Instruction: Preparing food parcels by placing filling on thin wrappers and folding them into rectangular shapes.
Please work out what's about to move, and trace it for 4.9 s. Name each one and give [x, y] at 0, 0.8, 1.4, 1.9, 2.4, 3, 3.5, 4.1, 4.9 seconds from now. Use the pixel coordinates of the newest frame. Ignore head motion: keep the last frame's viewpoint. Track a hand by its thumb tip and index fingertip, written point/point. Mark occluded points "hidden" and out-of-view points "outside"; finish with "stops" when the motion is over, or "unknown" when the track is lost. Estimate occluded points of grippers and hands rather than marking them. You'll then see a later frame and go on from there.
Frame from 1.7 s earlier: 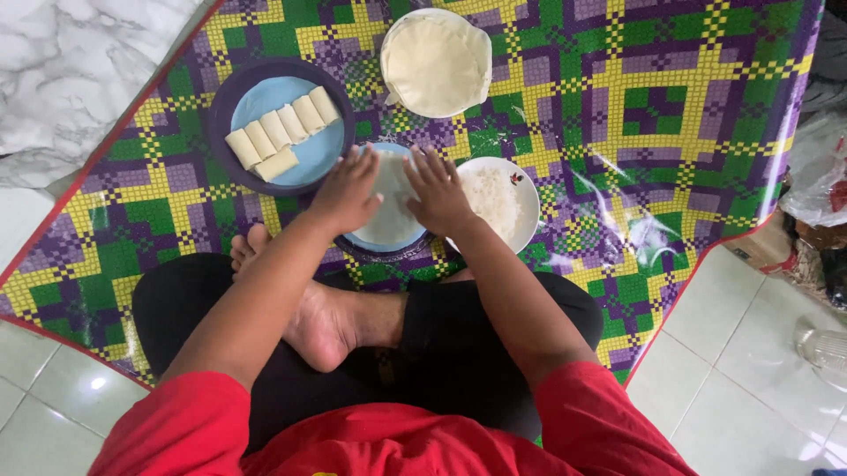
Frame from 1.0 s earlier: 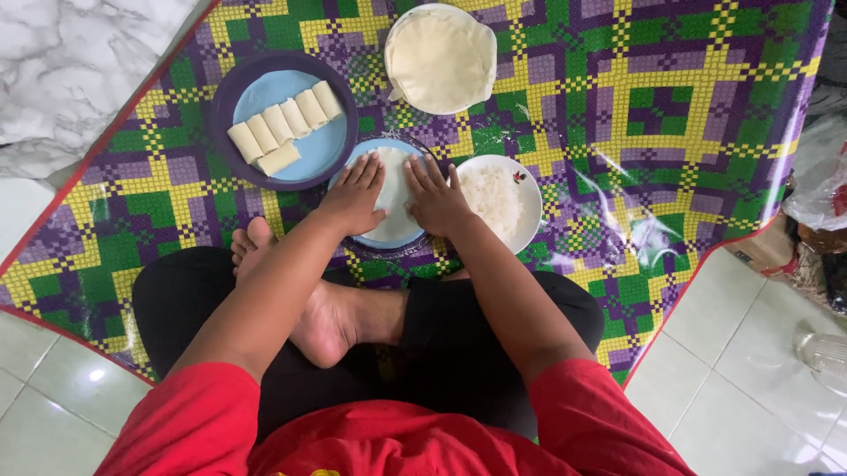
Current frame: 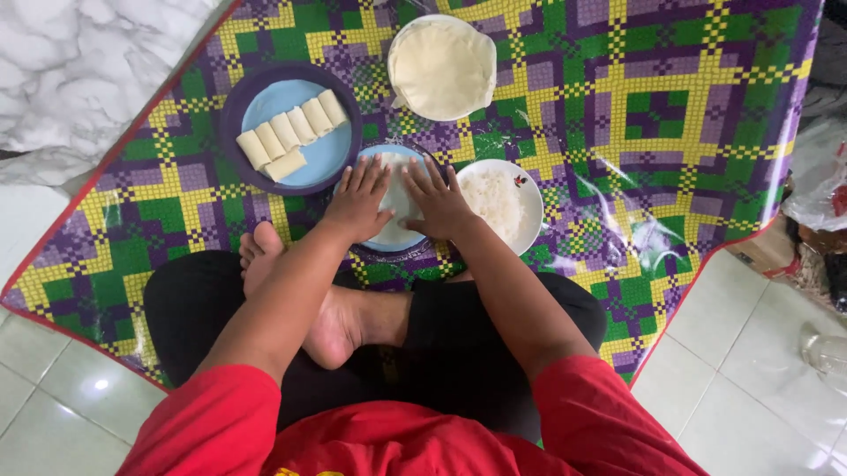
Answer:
left hand: [395, 209]/[387, 167] [385, 239]/[384, 184] [372, 280]/[383, 232] [376, 254]/[385, 209] [381, 230]/[384, 184] [374, 219]/[380, 192] [381, 222]/[381, 179] [377, 223]/[375, 180] [376, 218]/[379, 175]
right hand: [403, 227]/[403, 171] [408, 263]/[415, 202] [406, 277]/[388, 228] [406, 261]/[402, 204] [400, 251]/[406, 201] [388, 229]/[399, 181] [385, 229]/[396, 182] [381, 237]/[384, 190] [387, 228]/[398, 182]

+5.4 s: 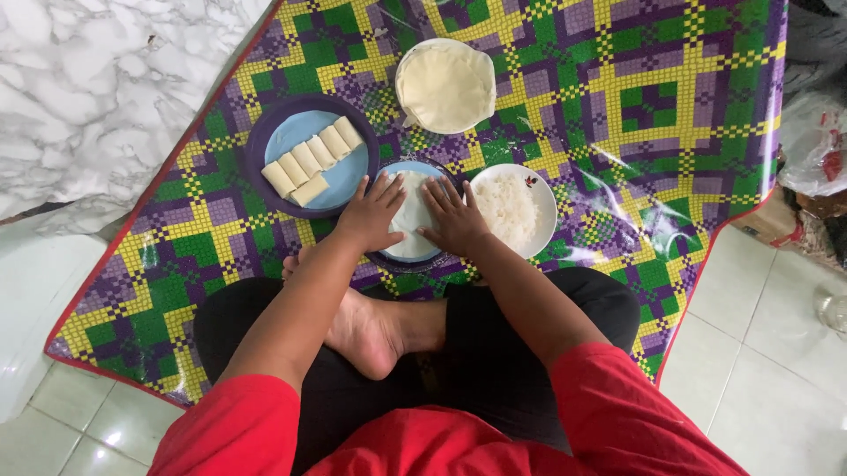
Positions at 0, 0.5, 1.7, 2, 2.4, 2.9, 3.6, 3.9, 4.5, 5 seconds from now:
left hand: [405, 233]/[404, 190] [405, 237]/[401, 193] [406, 240]/[401, 196] [407, 243]/[405, 198] [407, 244]/[407, 200] [406, 251]/[407, 200] [405, 233]/[400, 189] [403, 239]/[397, 195] [399, 242]/[392, 197] [399, 252]/[393, 202]
right hand: [416, 230]/[421, 187] [415, 231]/[420, 186] [411, 237]/[411, 191] [414, 233]/[417, 189] [414, 234]/[417, 190] [411, 245]/[412, 194] [412, 241]/[412, 192] [408, 248]/[404, 201] [411, 235]/[414, 188] [416, 236]/[423, 188]

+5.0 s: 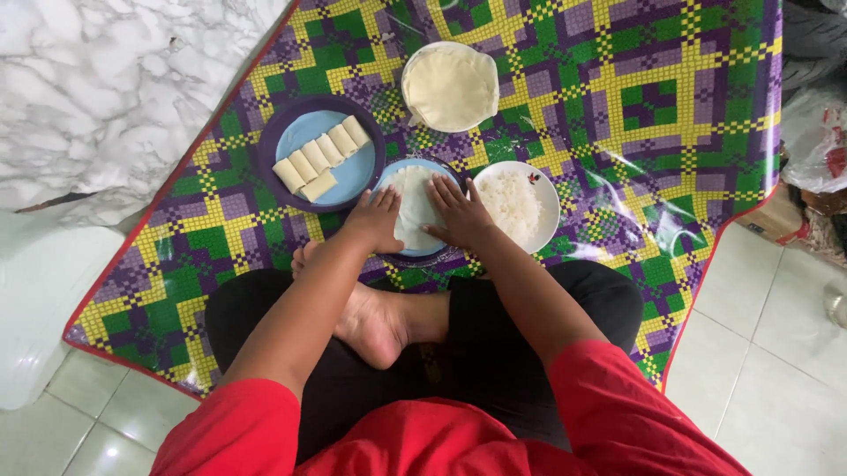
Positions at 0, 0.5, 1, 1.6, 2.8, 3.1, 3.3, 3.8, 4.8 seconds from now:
left hand: [404, 244]/[399, 196] [399, 257]/[396, 209] [394, 265]/[397, 220] [398, 273]/[405, 228] [404, 239]/[407, 213] [405, 230]/[409, 187] [408, 230]/[404, 194] [412, 214]/[406, 180] [409, 210]/[407, 183]
right hand: [420, 230]/[428, 183] [422, 247]/[434, 197] [423, 256]/[435, 207] [421, 271]/[418, 221] [424, 244]/[435, 194] [422, 240]/[433, 193] [419, 227]/[435, 178] [416, 218]/[428, 171] [417, 200]/[418, 166]

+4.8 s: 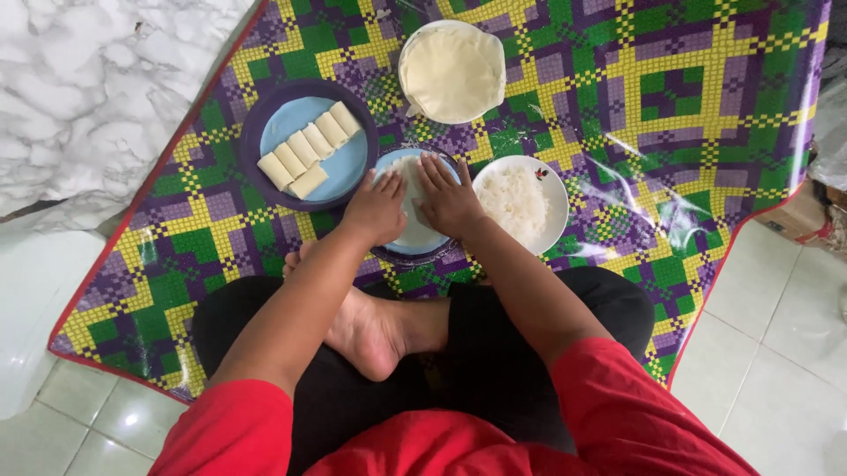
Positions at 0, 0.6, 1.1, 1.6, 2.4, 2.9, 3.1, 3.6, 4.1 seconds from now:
left hand: [406, 213]/[404, 181] [404, 233]/[409, 198] [392, 260]/[395, 221] [394, 264]/[400, 230] [400, 236]/[399, 189] [406, 215]/[404, 175] [408, 219]/[399, 182] [407, 212]/[399, 179] [399, 213]/[405, 178]
right hand: [415, 200]/[416, 164] [420, 215]/[419, 178] [433, 249]/[429, 212] [415, 266]/[413, 230] [421, 250]/[431, 203] [418, 241]/[428, 194] [408, 224]/[423, 178] [409, 214]/[419, 171] [413, 223]/[418, 182]

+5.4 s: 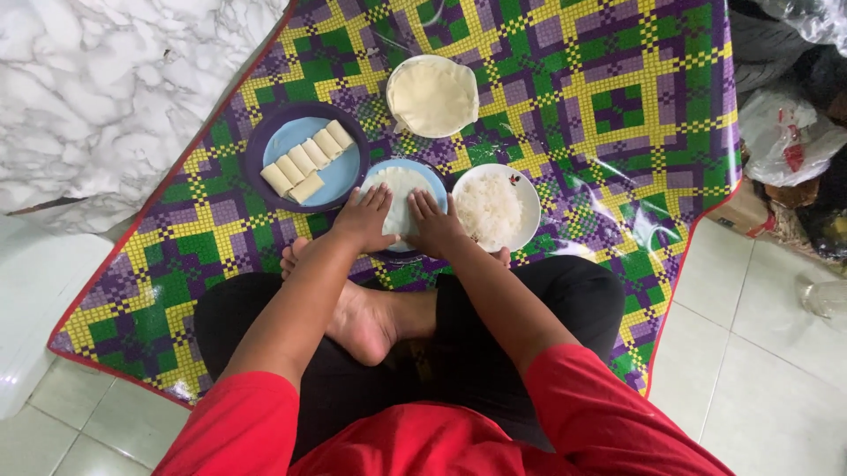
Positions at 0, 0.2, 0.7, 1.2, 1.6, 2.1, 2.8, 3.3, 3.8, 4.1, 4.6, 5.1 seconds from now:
left hand: [398, 236]/[390, 194] [398, 234]/[392, 190] [398, 216]/[390, 186] [392, 203]/[393, 175] [393, 208]/[391, 182] [393, 213]/[395, 188] [398, 222]/[391, 191] [385, 239]/[377, 201] [387, 247]/[379, 208] [386, 237]/[384, 197] [400, 215]/[391, 184] [396, 203]/[392, 175]
right hand: [402, 238]/[409, 196] [403, 236]/[409, 196] [402, 227]/[411, 187] [399, 223]/[406, 184] [397, 222]/[406, 182] [397, 219]/[403, 181] [402, 221]/[407, 181] [403, 231]/[407, 187] [400, 248]/[404, 201] [397, 243]/[406, 198] [401, 234]/[407, 191] [400, 226]/[408, 186]

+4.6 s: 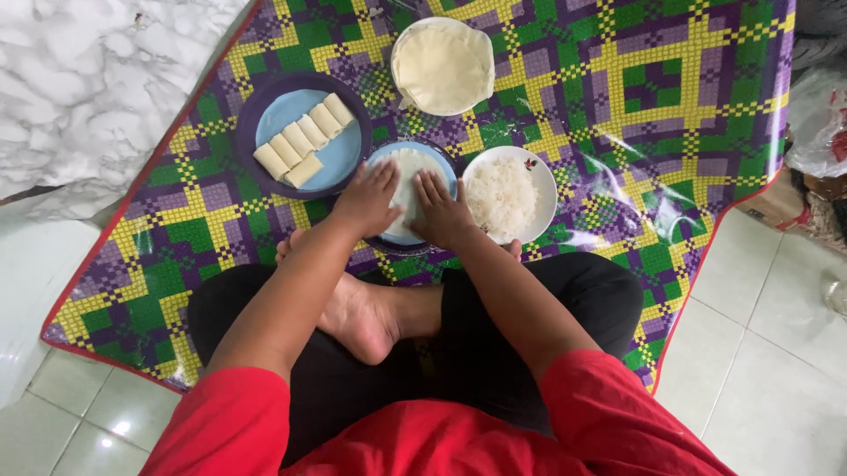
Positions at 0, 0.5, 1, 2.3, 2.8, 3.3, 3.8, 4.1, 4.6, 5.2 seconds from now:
left hand: [407, 206]/[398, 171] [402, 193]/[399, 160] [403, 195]/[398, 160] [399, 220]/[386, 182] [390, 227]/[383, 183] [393, 236]/[384, 189] [389, 241]/[378, 195] [390, 244]/[377, 197] [388, 246]/[373, 197] [390, 257]/[391, 204]
right hand: [408, 226]/[415, 178] [407, 217]/[416, 172] [406, 212]/[415, 165] [404, 226]/[412, 184] [398, 230]/[398, 191] [409, 216]/[418, 175] [415, 207]/[431, 167] [415, 207]/[430, 168] [419, 204]/[436, 166] [408, 212]/[418, 171]

